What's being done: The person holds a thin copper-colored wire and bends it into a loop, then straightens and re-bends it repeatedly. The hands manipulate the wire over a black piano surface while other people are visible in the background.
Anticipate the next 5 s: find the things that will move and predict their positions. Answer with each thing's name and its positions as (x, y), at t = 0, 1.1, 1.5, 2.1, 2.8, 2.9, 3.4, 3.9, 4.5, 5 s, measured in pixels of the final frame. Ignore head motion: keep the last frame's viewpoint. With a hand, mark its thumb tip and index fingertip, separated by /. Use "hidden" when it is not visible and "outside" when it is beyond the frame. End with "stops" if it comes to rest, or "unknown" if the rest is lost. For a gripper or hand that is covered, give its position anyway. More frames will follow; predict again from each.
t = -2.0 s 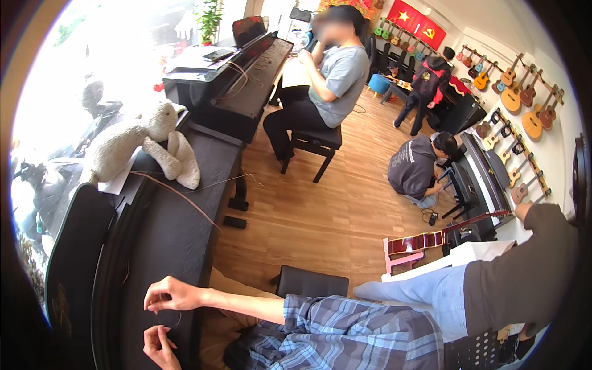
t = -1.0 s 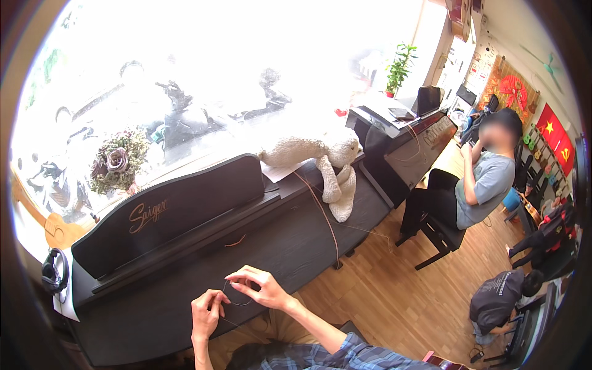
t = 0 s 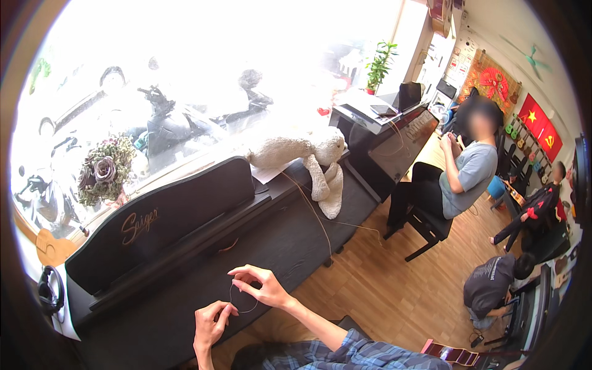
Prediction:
thin silver guitar string: (242, 302) (241, 298) (238, 299) (239, 300) (234, 296) (234, 297) (232, 298) (230, 301) (241, 308) (240, 311)
left hand: (229, 307)/(233, 310) (221, 303)/(226, 303) (216, 300)/(220, 301) (222, 301)/(227, 291) (222, 300)/(230, 288) (223, 300)/(230, 289) (220, 299)/(225, 286) (216, 300)/(223, 293) (222, 303)/(222, 305) (221, 302)/(216, 296)
right hand: (236, 283)/(230, 273) (238, 283)/(232, 276) (238, 285)/(233, 280) (240, 280)/(237, 278) (242, 285)/(239, 277) (242, 287)/(239, 279) (240, 292)/(235, 286) (239, 285)/(232, 266) (229, 303)/(222, 278) (232, 303)/(232, 298)

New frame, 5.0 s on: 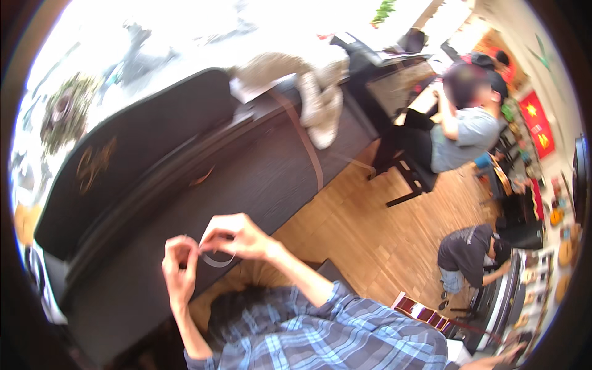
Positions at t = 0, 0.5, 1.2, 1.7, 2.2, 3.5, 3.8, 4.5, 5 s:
thin silver guitar string: (216, 258) (220, 243) (206, 247) (203, 226) (193, 233) (175, 237) (182, 234) (162, 225) (170, 204)
left hand: (195, 247)/(188, 241) (198, 244)/(181, 229) (192, 242)/(184, 235) (181, 241)/(169, 234) (166, 245)/(154, 238) (163, 249)/(154, 242) (161, 247)/(162, 245) (150, 247)/(148, 243) (181, 239)/(180, 234)
right hand: (207, 248)/(206, 243) (214, 231)/(212, 226) (231, 225)/(217, 203) (226, 212)/(223, 200) (224, 214)/(220, 204) (212, 216)/(205, 204) (218, 216)/(210, 210) (248, 243)/(243, 238) (209, 221)/(210, 212)

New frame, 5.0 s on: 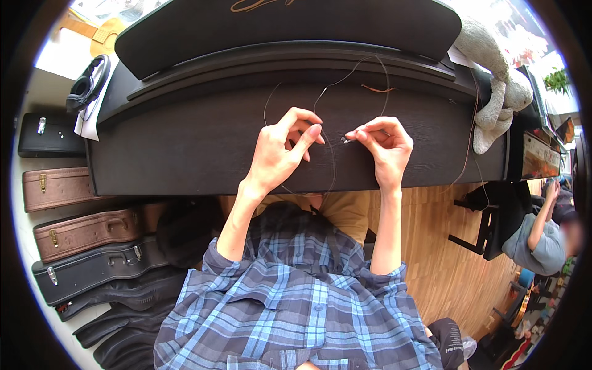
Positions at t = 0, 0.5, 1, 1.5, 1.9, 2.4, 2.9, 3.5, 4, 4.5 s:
thin silver guitar string: (328, 88) (296, 63) (320, 71) (340, 121) (336, 118) (339, 117) (340, 116) (317, 104) (356, 143) (371, 138)
left hand: (317, 127)/(315, 123) (275, 92)/(249, 115) (300, 79)/(308, 78) (329, 130)/(326, 130) (331, 130)/(331, 127) (331, 139)/(331, 130) (328, 151)/(333, 134) (324, 133)/(322, 113) stops
right hand: (356, 131)/(364, 124) (344, 145)/(344, 137) (339, 150)/(339, 143) (346, 143)/(352, 131) (341, 142)/(346, 130) (340, 138)/(346, 122) (341, 137)/(347, 122) (332, 149)/(347, 108) (340, 137)/(350, 126) (351, 131)/(358, 120)

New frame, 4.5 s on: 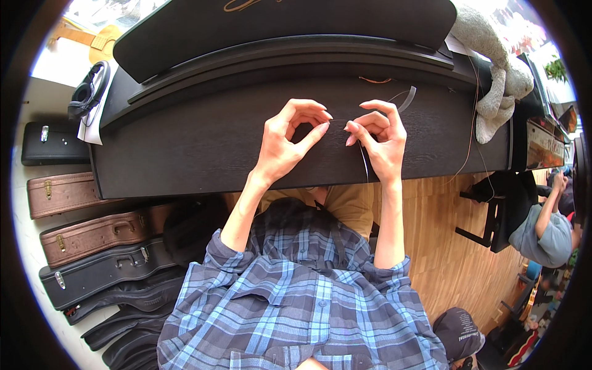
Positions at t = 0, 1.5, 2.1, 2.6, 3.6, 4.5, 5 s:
thin silver guitar string: (370, 129) (355, 101) (331, 108) (332, 104) (334, 105) (341, 114) (346, 110)
left hand: (326, 127)/(323, 108) (328, 136)/(314, 105) (327, 127)/(325, 122) (326, 127)/(326, 121) (326, 126)/(332, 122) (330, 133)/(334, 128) (328, 130)/(329, 127)
right hand: (350, 124)/(357, 112) (335, 129)/(335, 133) (336, 134)/(338, 139) (333, 132)/(336, 136) (339, 127)/(339, 115) (336, 125)/(342, 123) (339, 121)/(346, 123)

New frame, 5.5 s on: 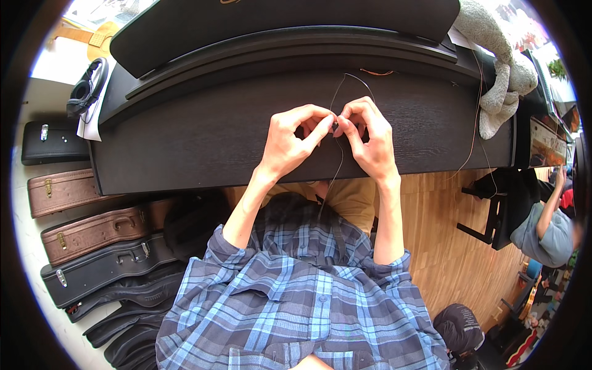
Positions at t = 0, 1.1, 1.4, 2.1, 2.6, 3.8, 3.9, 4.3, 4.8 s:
thin silver guitar string: (349, 102) (352, 104) (352, 102) (342, 100) (324, 115) (325, 105) (325, 103) (342, 114) (344, 114)
left hand: (331, 122)/(332, 118) (330, 119)/(329, 115) (333, 125)/(332, 116) (326, 119)/(328, 116) (320, 111)/(320, 113) (315, 104)/(313, 110) (316, 104)/(314, 110) (324, 113)/(319, 119) (333, 126)/(327, 127)
right hand: (337, 119)/(344, 118) (333, 129)/(338, 121) (336, 128)/(339, 118) (336, 135)/(358, 87) (354, 124)/(372, 96) (361, 140)/(357, 137) (364, 137)/(362, 129) (358, 121)/(365, 117) (345, 126)/(351, 119)

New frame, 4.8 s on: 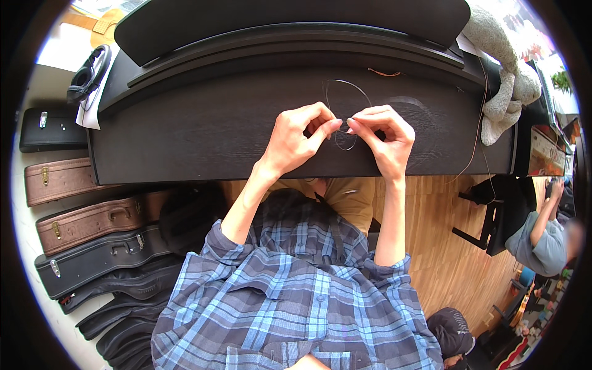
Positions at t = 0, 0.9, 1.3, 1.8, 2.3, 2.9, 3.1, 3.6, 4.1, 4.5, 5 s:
thin silver guitar string: (350, 113) (345, 101) (342, 94) (333, 90) (335, 103) (343, 111) (348, 117) (354, 105) (357, 101) (361, 101) (363, 103)
left hand: (338, 124)/(331, 124) (321, 104)/(321, 112) (313, 98)/(314, 108) (298, 89)/(299, 102) (309, 94)/(310, 105) (333, 112)/(332, 115) (337, 117)/(338, 116) (336, 113)/(337, 112) (337, 117)/(343, 113) stops
right hand: (351, 124)/(357, 117) (379, 103)/(394, 86) (409, 107)/(422, 98) (443, 132)/(451, 117) (477, 172)/(462, 171) (377, 129)/(392, 114) (343, 126)/(348, 116) (342, 122)/(343, 119) (348, 120)/(344, 124) (349, 122)/(346, 123) (345, 125)/(344, 127)

